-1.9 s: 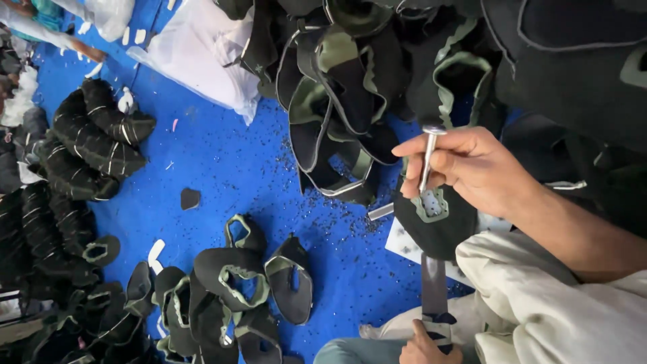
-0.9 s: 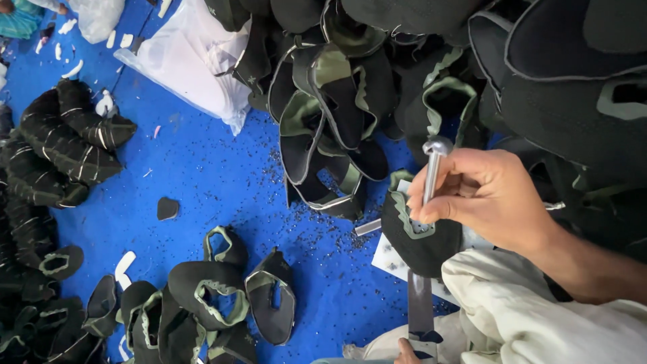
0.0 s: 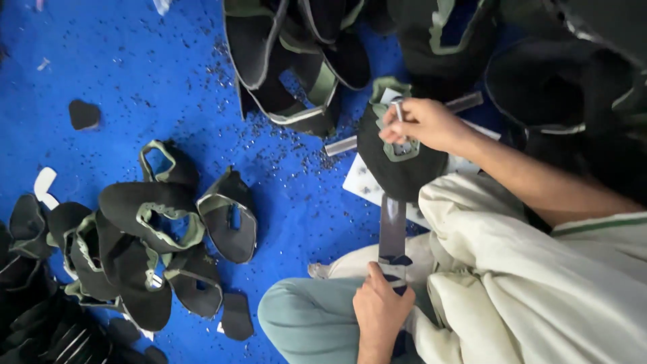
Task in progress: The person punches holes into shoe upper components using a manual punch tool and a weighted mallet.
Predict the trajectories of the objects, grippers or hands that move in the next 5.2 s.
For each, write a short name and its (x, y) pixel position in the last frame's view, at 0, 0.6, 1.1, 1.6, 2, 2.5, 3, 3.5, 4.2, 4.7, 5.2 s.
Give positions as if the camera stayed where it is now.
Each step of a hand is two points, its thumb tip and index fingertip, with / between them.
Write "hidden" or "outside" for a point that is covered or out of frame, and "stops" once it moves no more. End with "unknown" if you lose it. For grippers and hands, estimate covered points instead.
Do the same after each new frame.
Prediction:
metal hole punch: (399, 113) (380, 140) (383, 164) (379, 118) (385, 110) (384, 120) (379, 113) (373, 106) (440, 83) (437, 103) (430, 153)
flat metal mallet with cloth-wrapped handle: (393, 260) (393, 276) (363, 254) (309, 362) (357, 233) (372, 220) (374, 196) (336, 237) (382, 260) stops
black shoe upper with green trim: (402, 152) (402, 152) (402, 152) (402, 152) (402, 152) (402, 152) (402, 152) (402, 152) (403, 118) (49, 256) (76, 262)
black shoe upper with green trim: (295, 93) (295, 93) (295, 93) (295, 93) (295, 93) (295, 93) (295, 93) (295, 93) (295, 93) (296, 114) (387, 181)
left hand: (408, 285)/(374, 266) (415, 302)/(394, 287) (397, 265)/(372, 256) (368, 311)/(321, 313) (385, 246)/(364, 238) (395, 227)/(374, 222) (392, 211)/(370, 197) (378, 220)/(353, 210) (386, 131)/(357, 125) (324, 154)/(316, 147) (399, 237)/(398, 235)
right hand: (393, 122)/(387, 121) (381, 148)/(370, 144) (381, 165)/(369, 155) (379, 133)/(374, 134) (377, 119)/(373, 120) (378, 120)/(372, 119) (376, 120)/(370, 115) (372, 107)/(369, 104) (436, 96)/(430, 90) (430, 101)/(417, 109) (412, 166)/(428, 152)

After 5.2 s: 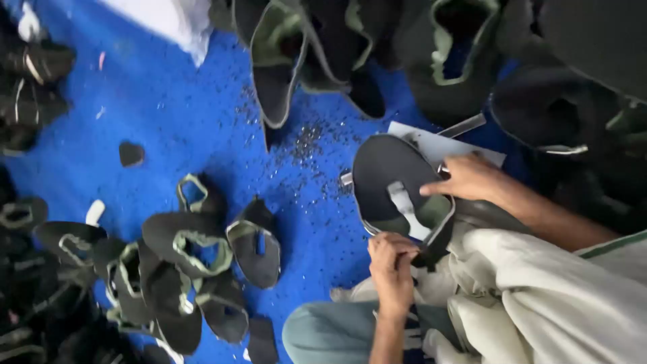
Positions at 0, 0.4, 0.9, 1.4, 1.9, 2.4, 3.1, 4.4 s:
metal hole punch: (443, 170) (449, 71) (449, 167) (467, 116) (482, 127) (505, 102) (421, 148) (421, 152)
flat metal mallet with cloth-wrapped handle: (412, 329) (412, 329) (412, 329) (412, 329) (412, 329) (412, 329) (400, 289) (410, 225)
black shoe upper with green trim: (400, 197) (370, 92) (411, 160) (418, 160) stops
left hand: (414, 250)/(412, 249) (335, 141)/(293, 117) (385, 214)/(394, 185) (401, 218)/(392, 198) (381, 183)/(370, 174) (380, 221)/(365, 207) (424, 318)/(389, 285) (426, 245)/(408, 235)
right hand: (426, 183)/(441, 169) (424, 108)/(427, 86) (467, 176)/(431, 147) (464, 123)/(452, 118) (493, 140)/(484, 117) (486, 114)/(479, 111) (422, 158)/(419, 158) (420, 156)/(414, 153)

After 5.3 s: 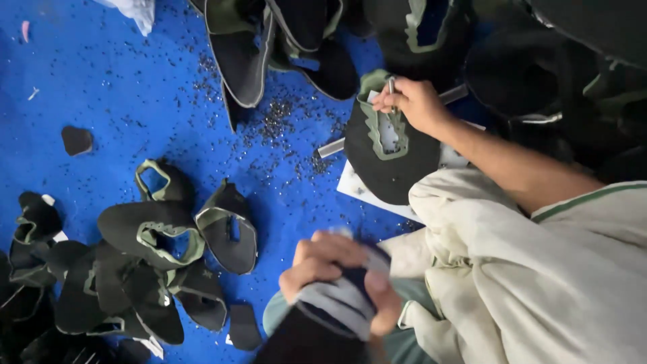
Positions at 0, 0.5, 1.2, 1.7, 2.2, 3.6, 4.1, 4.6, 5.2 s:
metal hole punch: (391, 91) (387, 71) (366, 120) (371, 134) hidden (366, 81) (394, 78) (394, 96) (435, 77)
flat metal mallet with cloth-wrapped handle: (329, 308) (298, 243) (341, 249) (366, 220) (369, 201) (293, 253) hidden hidden (386, 252)
black shoe upper with green trim: (392, 142) (392, 142) (392, 142) (392, 142) (392, 142) (392, 142) (392, 142) (383, 119) outside
black shoe upper with green trim: (240, 51) (240, 51) (240, 51) (240, 51) (240, 51) (240, 51) (240, 51) (236, 39) (231, 24)
left hand: (381, 249)/(358, 249) (371, 242)/(343, 244) (380, 256)/(355, 253) (388, 235)/(367, 229) (385, 221)/(365, 212) (362, 227)/(337, 230) unknown
right hand: (386, 94)/(381, 96) (380, 69)/(378, 75) (367, 118)/(364, 122) (368, 143)/(364, 144) (368, 139)/(361, 134) (364, 76)/(357, 84) (395, 65)/(385, 74) (390, 108)/(396, 110) (423, 89)/(414, 88)

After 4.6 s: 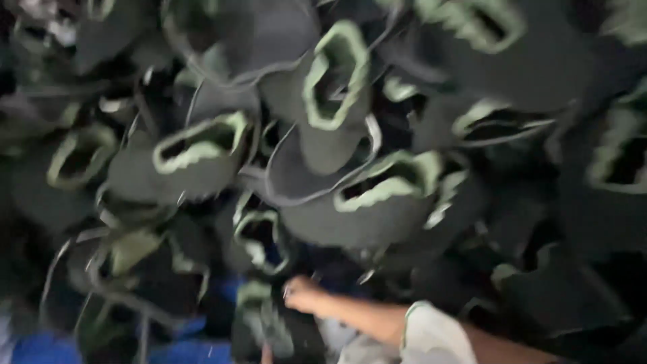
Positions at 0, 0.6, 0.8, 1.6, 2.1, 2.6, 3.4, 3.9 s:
metal hole punch: (288, 293) (302, 271) (288, 302) (285, 284) (310, 311) (327, 333) (327, 275) (288, 300)
black shoe upper with green trim: (271, 326) outside hidden hidden hidden hidden hidden hidden
black shoe upper with green trim: (117, 331) (113, 320) (150, 363) (251, 323) (282, 335) (285, 329) (291, 328) (282, 327)
left hand: (268, 350)/(241, 343) (149, 352)/outside outside (238, 352)/(224, 331) outside/(293, 352) outside (278, 356)/(252, 355) outside
right hand: (289, 304)/(295, 304) (298, 283)/(292, 285) (284, 329)/(268, 299) (274, 303)/(255, 286) (323, 307)/(292, 311) (341, 327)/(315, 325) (330, 271)/(318, 265) (289, 310)/(287, 312)

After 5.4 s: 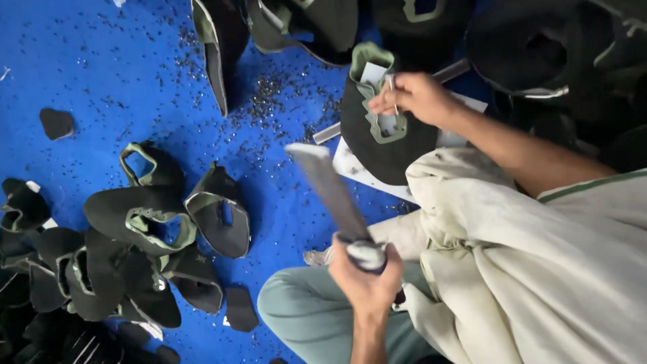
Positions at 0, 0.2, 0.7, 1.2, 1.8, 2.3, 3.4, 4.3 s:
metal hole punch: (392, 95) (392, 90) (392, 72) (398, 90) (388, 78) (373, 90) (362, 103) (359, 115)
flat metal mallet with cloth-wrapped handle: (354, 238) (312, 335) (350, 229) (374, 196) (374, 184) (367, 172) (323, 242) (339, 230)
left hand: (392, 248)/(367, 245) (380, 306)/(320, 299) (383, 229)/(358, 230) (395, 204)/(377, 197) (396, 196)/(376, 191) (389, 180)/(366, 178) (367, 236)/(333, 234) (374, 203)/(348, 205)
right hand: (386, 94)/(383, 101) (388, 94)/(384, 99) (388, 67)/(383, 75) (390, 88)/(387, 99) (381, 69)/(378, 80) (371, 89)/(363, 82) (356, 103)/(352, 109) (361, 113)/(351, 112)

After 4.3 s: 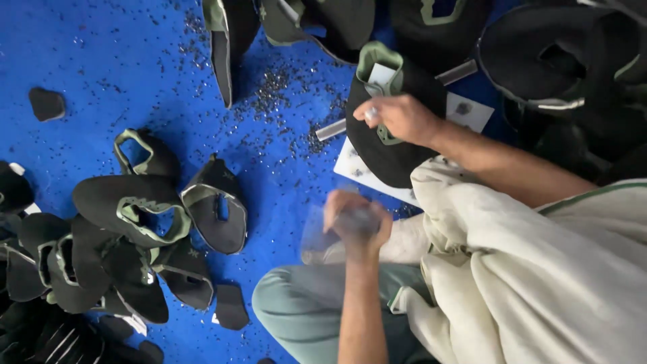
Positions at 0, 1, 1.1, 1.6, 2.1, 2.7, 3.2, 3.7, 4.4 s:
metal hole punch: (372, 114) (373, 67) (369, 67) (384, 75) (439, 61) (457, 83) (451, 92) (438, 28) (432, 120)
flat metal mallet with cloth-wrapped handle: (349, 227) (289, 247) (280, 327) (353, 257) (376, 244) stops
black shoe upper with green trim: (394, 119) (394, 119) (394, 119) (394, 119) (411, 114) (122, 234) (118, 256) stops
black shoe upper with green trim: (441, 18) (441, 18) (441, 18) (441, 18) (441, 18) (441, 18) (441, 18) (448, 3) (393, 176)
left hand: (385, 203)/(359, 203) (371, 234)/(337, 232) (356, 310)/(287, 297) (374, 272)/(342, 258) (368, 117)/(348, 117) (289, 190)/(276, 193) (357, 159)/(342, 144) (373, 173)/(340, 150) (362, 193)/(359, 173)
right hand: (374, 112)/(364, 110) (368, 50)/(361, 60) (364, 66)/(359, 71) (387, 63)/(378, 64) (432, 65)/(429, 60) (443, 85)/(449, 74) (440, 112)/(454, 94) (429, 22)/outside (421, 133)/(394, 133)

